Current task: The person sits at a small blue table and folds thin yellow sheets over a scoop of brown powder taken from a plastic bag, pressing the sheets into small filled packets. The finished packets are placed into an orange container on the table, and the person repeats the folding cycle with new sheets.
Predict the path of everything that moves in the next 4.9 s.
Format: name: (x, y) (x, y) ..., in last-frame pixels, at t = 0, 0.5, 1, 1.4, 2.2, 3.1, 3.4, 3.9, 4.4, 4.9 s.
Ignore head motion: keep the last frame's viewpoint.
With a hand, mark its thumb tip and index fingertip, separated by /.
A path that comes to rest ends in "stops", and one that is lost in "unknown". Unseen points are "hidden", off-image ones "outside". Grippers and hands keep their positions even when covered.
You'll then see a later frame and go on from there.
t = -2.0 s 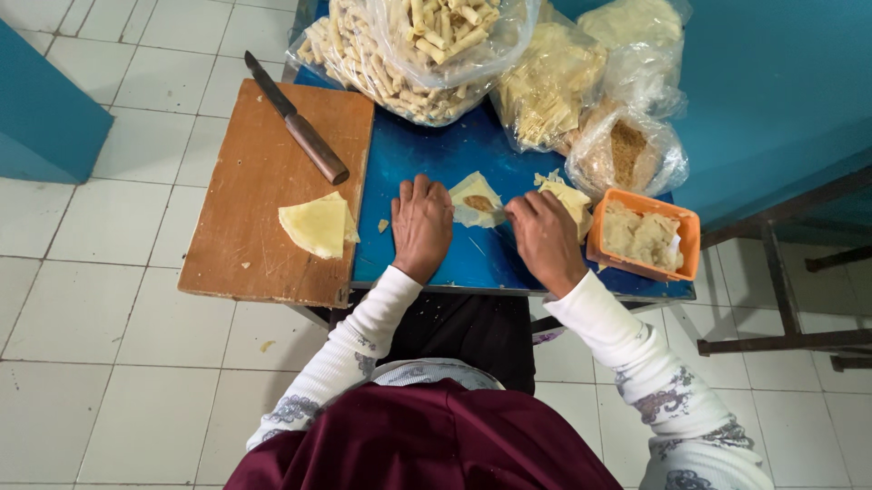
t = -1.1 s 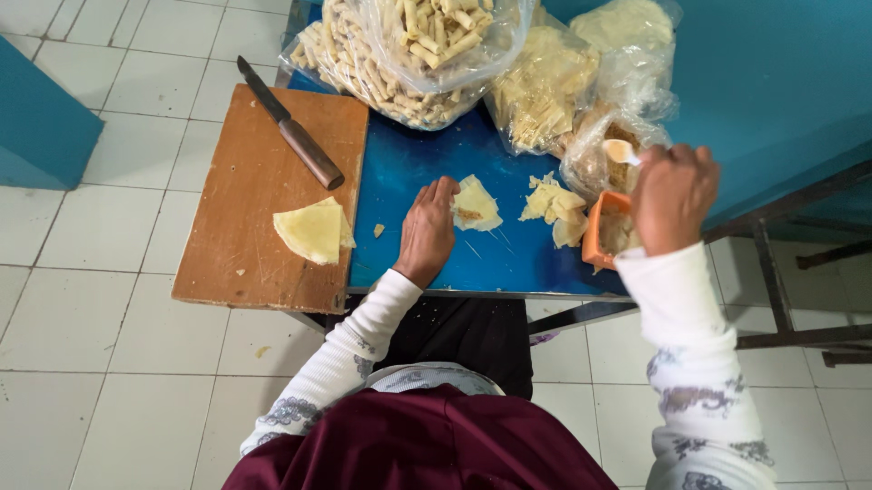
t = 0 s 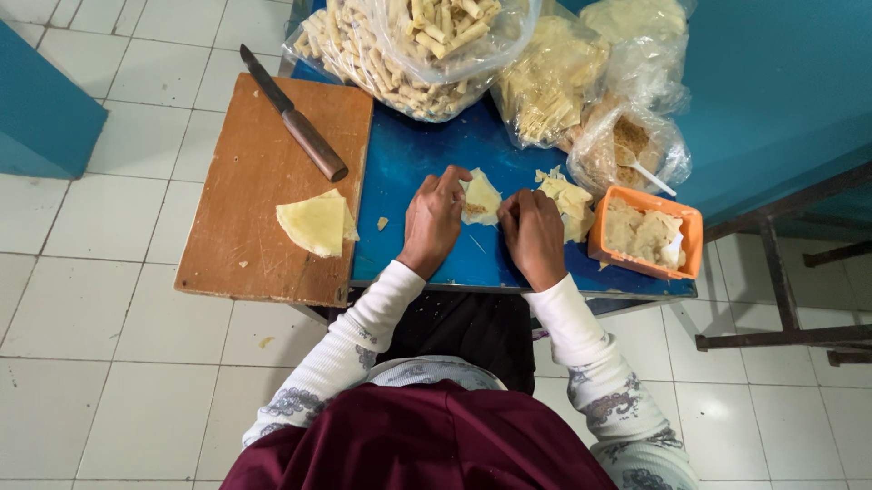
thin yellow pastry wrapper: (478, 199) (478, 199) (476, 197) (477, 194) (481, 195) (475, 185) (475, 178) (476, 175) (507, 152) hidden
left hand: (458, 200)/(468, 174) (465, 193)/(475, 163) (478, 226)/(477, 192) (470, 191)/(474, 191) (471, 191)/(472, 187) (462, 211)/(471, 192) (458, 222)/(472, 202) (463, 225)/(475, 206) (459, 224)/(476, 206) (463, 186)/(451, 175)
right hand: (502, 210)/(511, 209) (496, 207)/(493, 198) (491, 212)/(493, 207) (488, 198)/(491, 196) (479, 201)/(482, 194) (491, 215)/(482, 193) (496, 198)/(481, 167) (493, 177)/(473, 141) (506, 143)/(516, 99) unknown

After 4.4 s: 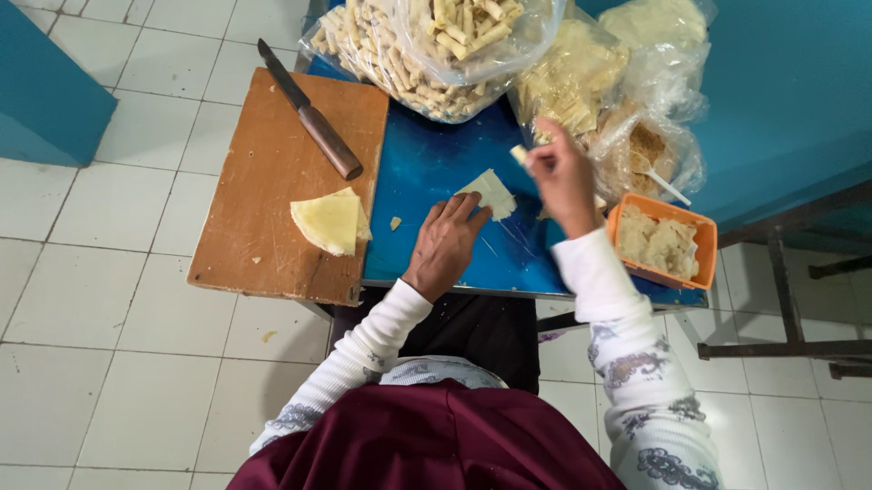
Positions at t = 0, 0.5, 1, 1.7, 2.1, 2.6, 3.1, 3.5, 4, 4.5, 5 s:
thin yellow pastry wrapper: (489, 195) (489, 195) (533, 209) (493, 241) (484, 242) stops
ragged yellow pastry scrap: hidden hidden (581, 200) (547, 215) (510, 236) (522, 259) (478, 251) (477, 242) (473, 249) (492, 245) (467, 249)
crescent-shaped pastry scrap: hidden hidden hidden hidden hidden (435, 206) (426, 235) (412, 235) stops
left hand: (469, 226)/(487, 208) (474, 187)/(462, 176) (519, 195)/(509, 193) (498, 236)/(487, 214) (496, 221)/(487, 228) (426, 209)/(428, 222) (421, 235)/(416, 221) (454, 263)/(446, 263) stops

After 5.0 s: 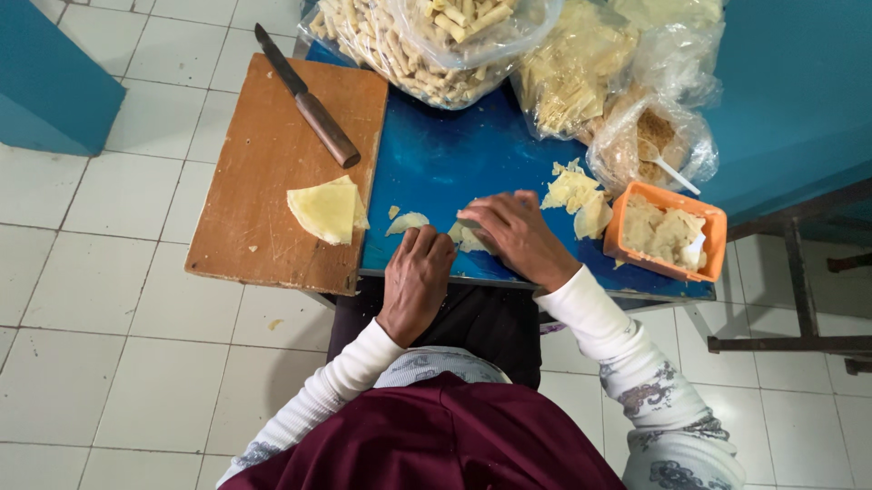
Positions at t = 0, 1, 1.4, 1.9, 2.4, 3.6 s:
white plastic spoon: (674, 173) (674, 173) (674, 173) (656, 167) (670, 173) (504, 224)
left hand: (453, 252)/(447, 253) (404, 234)/(416, 200) (468, 263)/(474, 236) (467, 263)/(474, 237) (465, 262)/(474, 239) (452, 238)/(442, 230)
right hand: (477, 232)/(465, 217) (485, 230)/(482, 224) (509, 221)/(504, 210) (659, 161)/(660, 164) (679, 162)/(670, 163) (524, 226)/(520, 221)

